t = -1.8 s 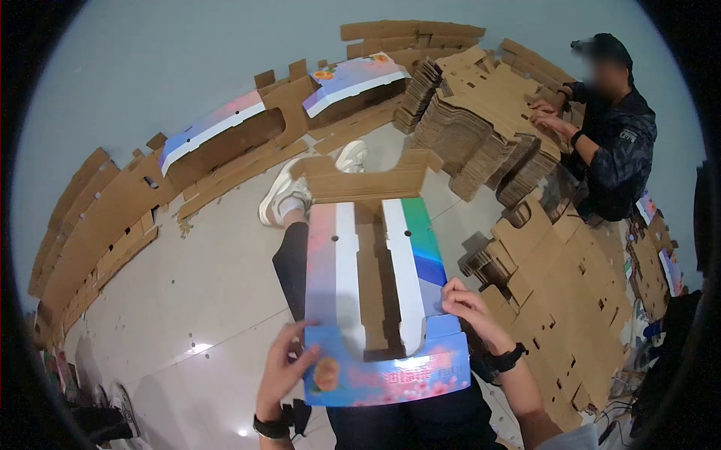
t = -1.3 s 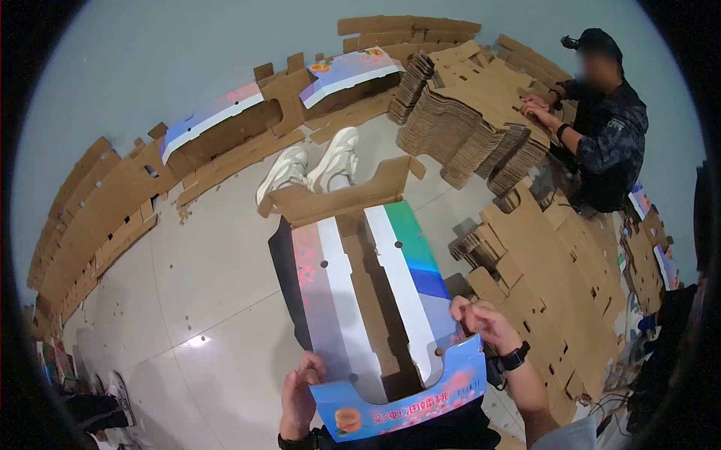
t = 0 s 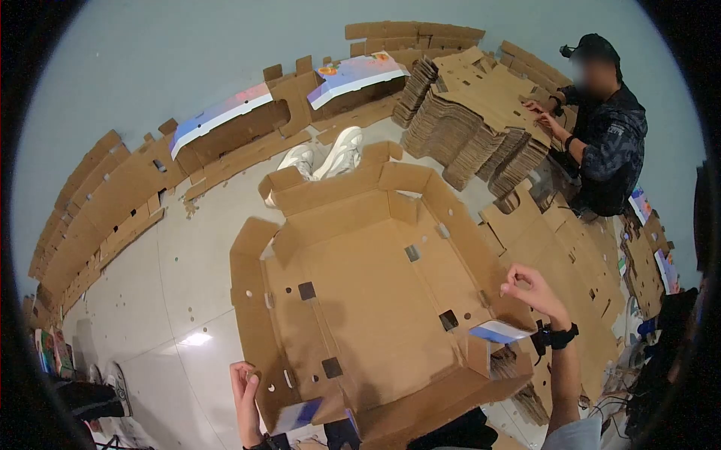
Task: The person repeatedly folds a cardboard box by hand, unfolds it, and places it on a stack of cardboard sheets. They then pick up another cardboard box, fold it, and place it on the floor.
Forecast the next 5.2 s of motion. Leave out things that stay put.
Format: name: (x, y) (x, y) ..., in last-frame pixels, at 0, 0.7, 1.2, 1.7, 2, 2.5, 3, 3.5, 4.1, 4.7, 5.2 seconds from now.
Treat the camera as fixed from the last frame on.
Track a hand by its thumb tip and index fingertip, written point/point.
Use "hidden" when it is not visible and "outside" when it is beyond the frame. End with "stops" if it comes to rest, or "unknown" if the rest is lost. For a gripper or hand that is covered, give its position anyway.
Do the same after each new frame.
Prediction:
colorful printed cardboard box: (374, 306) (370, 296) (365, 290) (313, 277) (240, 297) (201, 301) (202, 296) (205, 270) (207, 273) (272, 231) (269, 225)
left hand: (253, 375)/(247, 367) (273, 402)/(259, 385) (282, 393)/(276, 380) (238, 398)/(235, 381) (213, 402)/(217, 389) (228, 361)/(227, 352) (211, 347)/(207, 336) (151, 343)/(147, 330) (218, 315)/(204, 306) (321, 292)/(318, 271) (250, 328)/(239, 305)
right hand: (504, 293)/(508, 291) (507, 304)/(501, 297) (514, 303)/(510, 292) (485, 235)/(477, 222) (431, 226)/(423, 210) (479, 260)/(465, 254) (494, 254)/(479, 253) (429, 239)/(415, 241) (427, 244)/(414, 248) (387, 256)/(367, 234) (376, 243)/(367, 235)

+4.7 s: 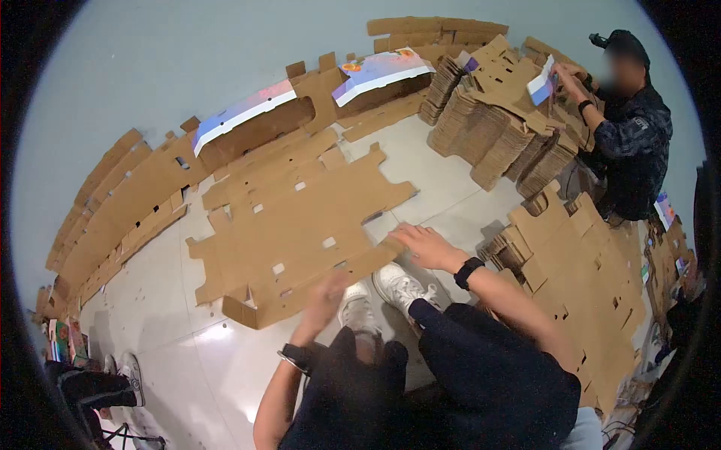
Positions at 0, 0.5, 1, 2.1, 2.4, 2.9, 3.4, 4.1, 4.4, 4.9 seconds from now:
colorful printed cardboard box: (295, 231) (293, 224) (315, 205) (330, 206) (325, 205) (324, 210) stops
colorful printed cardboard box: hidden hidden hidden hidden hidden hidden (120, 370) (169, 358) (175, 353) (199, 362)
left hand: (343, 293)/(341, 272) (270, 326)/(260, 303) (289, 280)/(289, 265) (311, 308)/(302, 297) (297, 295)/(293, 289) (284, 300)/(279, 293) (294, 310)/(282, 290) (197, 373)/(178, 367) (216, 377)/(189, 365) (228, 371)/(204, 367)
right hand: (412, 258)/(392, 235) (401, 244)/(392, 235) (436, 217)/(433, 208) (370, 352)/(373, 349) (368, 350)/(369, 348) (370, 349)/(371, 345) (372, 346)/(371, 343) (379, 348)/(376, 339) stops

